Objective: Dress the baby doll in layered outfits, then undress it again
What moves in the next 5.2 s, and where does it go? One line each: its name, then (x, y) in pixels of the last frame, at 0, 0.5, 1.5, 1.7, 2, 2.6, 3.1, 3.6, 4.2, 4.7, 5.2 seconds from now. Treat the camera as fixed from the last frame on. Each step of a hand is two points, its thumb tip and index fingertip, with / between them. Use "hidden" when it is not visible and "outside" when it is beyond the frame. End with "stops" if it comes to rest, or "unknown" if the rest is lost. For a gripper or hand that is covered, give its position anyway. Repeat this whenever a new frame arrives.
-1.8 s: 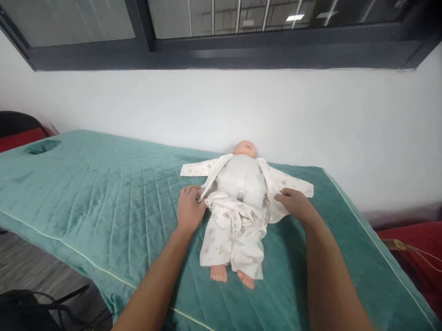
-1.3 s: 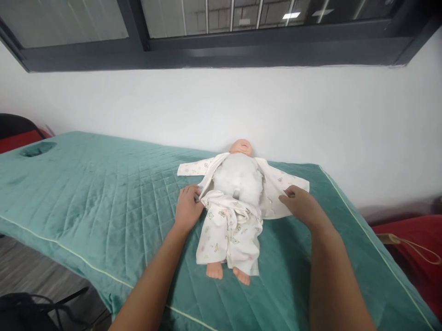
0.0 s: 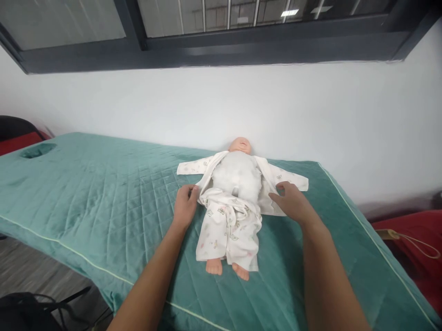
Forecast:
white printed baby shirt: (267, 177) (266, 176) (257, 168) stops
left hand: (197, 187)/(198, 191) (202, 194)/(200, 196) (227, 200)/(227, 200) (231, 205)/(226, 207) (232, 175)/(229, 182) (213, 187)/(212, 189) (211, 184)/(210, 185) (210, 191)/(211, 186) (215, 190)/(216, 188) (218, 190)/(219, 187) (219, 178)/(222, 183)
right hand: (271, 194)/(275, 188) (258, 202)/(261, 210) (231, 209)/(234, 208) (228, 211)/(232, 208) (248, 182)/(250, 188) (254, 188)/(258, 190) (253, 195)/(258, 194) (250, 194)/(251, 194) (252, 195)/(249, 192) (252, 191)/(253, 189) (248, 185)/(244, 180)

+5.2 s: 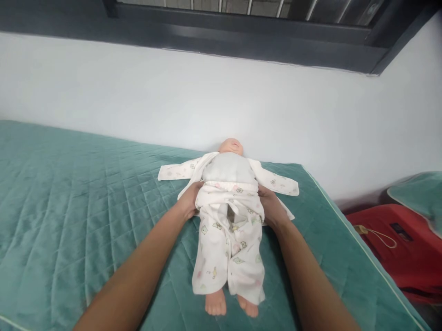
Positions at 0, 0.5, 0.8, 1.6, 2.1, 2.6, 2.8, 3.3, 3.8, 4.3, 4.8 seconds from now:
left hand: (213, 185)/(216, 192) (209, 196)/(211, 198) (205, 191)/(207, 193) (219, 185)/(215, 189) (217, 169)/(215, 173) (209, 182)/(207, 185) (209, 174)/(206, 179) (210, 171)/(207, 173) (201, 188)/(206, 183) (204, 188)/(206, 185) (200, 184)/(205, 185)
right hand: (247, 194)/(240, 187) (250, 198)/(244, 193) (255, 192)/(253, 190) (244, 189)/(248, 191) (252, 170)/(256, 175) (248, 176)/(250, 180) (249, 180)/(250, 182) (248, 176)/(250, 181) (250, 177)/(250, 181) (249, 184)/(250, 184) (254, 185)/(256, 186)

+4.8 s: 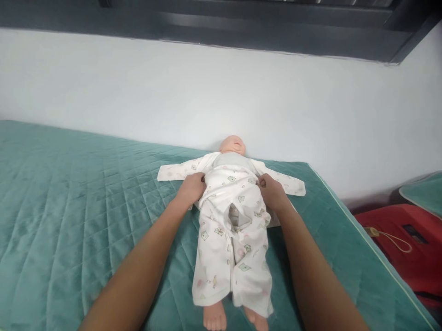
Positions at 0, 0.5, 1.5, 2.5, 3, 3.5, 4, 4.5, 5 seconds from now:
left hand: (202, 185)/(207, 186) (220, 185)/(222, 183) (226, 188)/(225, 180) (218, 173)/(224, 179) (217, 173)/(223, 177) (217, 180)/(220, 175) (217, 167)/(223, 169) (227, 167)/(221, 171) (223, 160)/(222, 163)
right hand: (259, 186)/(261, 187) (250, 183)/(246, 180) (252, 189)/(249, 179) (250, 185)/(245, 181) (249, 188)/(246, 185) (254, 184)/(250, 181) (256, 170)/(255, 169) (241, 171)/(245, 173) (242, 161)/(244, 164)

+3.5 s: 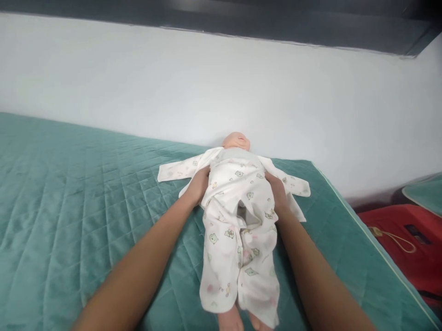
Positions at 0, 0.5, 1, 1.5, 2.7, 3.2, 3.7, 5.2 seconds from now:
white printed baby pants: (239, 234) (238, 235) (237, 235) (235, 226) stops
left hand: (220, 177)/(222, 172) (220, 164)/(226, 166) (231, 164)/(224, 168) (226, 157)/(224, 160) (214, 167)/(221, 158) (211, 174)/(217, 161) (210, 174)/(215, 163) (208, 177)/(212, 179)
right hand: (257, 181)/(253, 178) (260, 168)/(259, 166) (244, 168)/(248, 170) (246, 158)/(247, 162) (254, 168)/(248, 160) (261, 180)/(257, 174) (259, 182)/(256, 178) (257, 182)/(255, 181)

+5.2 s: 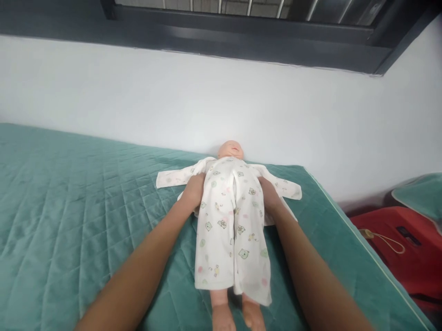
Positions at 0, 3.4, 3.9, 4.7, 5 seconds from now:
right hand: (252, 187)/(250, 185) (256, 179)/(248, 182) (260, 176)/(252, 177) (274, 277)/(270, 246) (266, 306)/(257, 275)

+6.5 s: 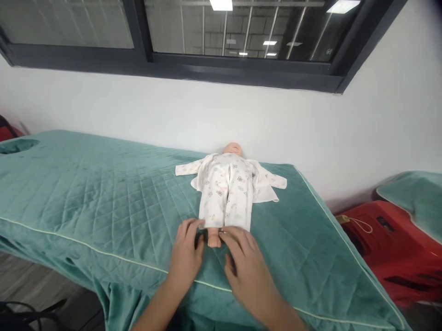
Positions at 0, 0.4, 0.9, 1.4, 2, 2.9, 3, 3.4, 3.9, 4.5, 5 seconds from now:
white printed baby pants: (227, 192) (227, 191) (227, 196) (229, 196) (230, 194) (228, 196) (228, 195) (228, 196) (226, 204) stops
left hand: (200, 235)/(206, 224) (201, 227)/(203, 229) (202, 241)/(206, 239) (210, 250)/(214, 237) (224, 239)/(230, 237) (213, 246)/(217, 236) (212, 246)/(218, 237) (210, 253)/(220, 246) (208, 198)/(213, 189) (216, 198)/(222, 197) (216, 197)/(216, 198)
right hand: (236, 256)/(219, 234) (225, 227)/(219, 229) (229, 244)/(223, 244) (238, 252)/(233, 236) (246, 246)/(239, 244) (234, 253)/(222, 239) (228, 245)/(217, 236) (229, 248)/(221, 247) (250, 201)/(244, 203) (243, 201)/(238, 202) (243, 204)/(238, 203)

